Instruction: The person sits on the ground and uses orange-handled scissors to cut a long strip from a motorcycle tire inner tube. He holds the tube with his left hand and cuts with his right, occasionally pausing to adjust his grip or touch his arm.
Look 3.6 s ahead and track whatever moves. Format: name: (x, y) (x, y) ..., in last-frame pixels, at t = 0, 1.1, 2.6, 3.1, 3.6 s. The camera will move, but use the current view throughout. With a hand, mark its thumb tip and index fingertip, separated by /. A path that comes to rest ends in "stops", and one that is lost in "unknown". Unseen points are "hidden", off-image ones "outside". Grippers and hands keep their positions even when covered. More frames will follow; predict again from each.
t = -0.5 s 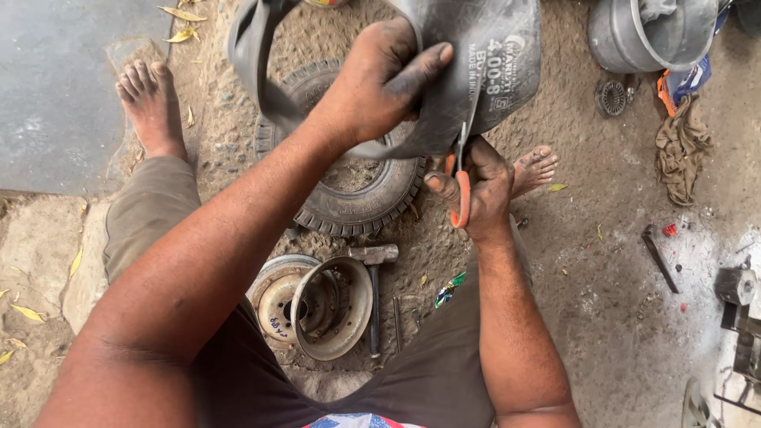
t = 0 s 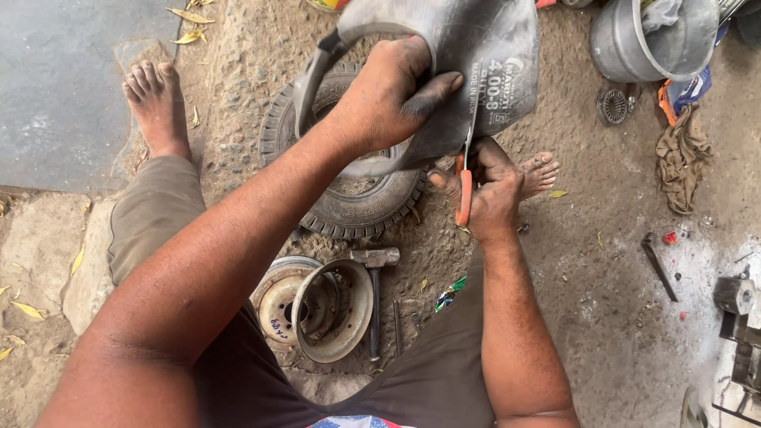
gray rubber inner tube: (458, 53) (455, 53) (406, 2) (412, 31) (421, 40)
orange-handled scissors: (465, 166) (454, 169) (435, 170) (446, 175) (455, 159)
left hand: (456, 79)/(418, 91) (447, 44)/(439, 67) (424, 25)/(407, 55) (442, 50)/(414, 96) (442, 62)/(420, 91)
right hand: (429, 172)/(450, 164) (422, 185)/(435, 169) (403, 182)/(422, 170) (411, 187)/(427, 170) (428, 169)/(440, 161)

